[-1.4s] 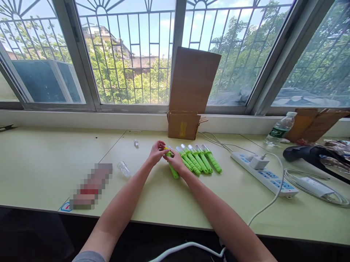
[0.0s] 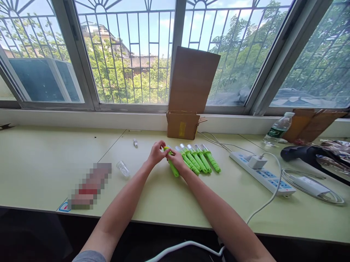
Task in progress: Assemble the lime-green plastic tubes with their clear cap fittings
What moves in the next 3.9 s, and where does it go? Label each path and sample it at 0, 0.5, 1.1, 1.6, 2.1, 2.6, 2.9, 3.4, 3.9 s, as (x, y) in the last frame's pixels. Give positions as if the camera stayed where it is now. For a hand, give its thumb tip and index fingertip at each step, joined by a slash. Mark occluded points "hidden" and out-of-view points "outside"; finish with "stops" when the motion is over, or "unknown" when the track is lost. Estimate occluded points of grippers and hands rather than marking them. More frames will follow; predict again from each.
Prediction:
right hand: (164, 154)/(164, 152) (164, 155)/(164, 148) (166, 154)/(164, 147) (165, 155)/(164, 147) (164, 156)/(163, 148) (166, 154)/(165, 147) (167, 154)/(166, 147) (169, 153)/(167, 150) (170, 152)/(172, 154)

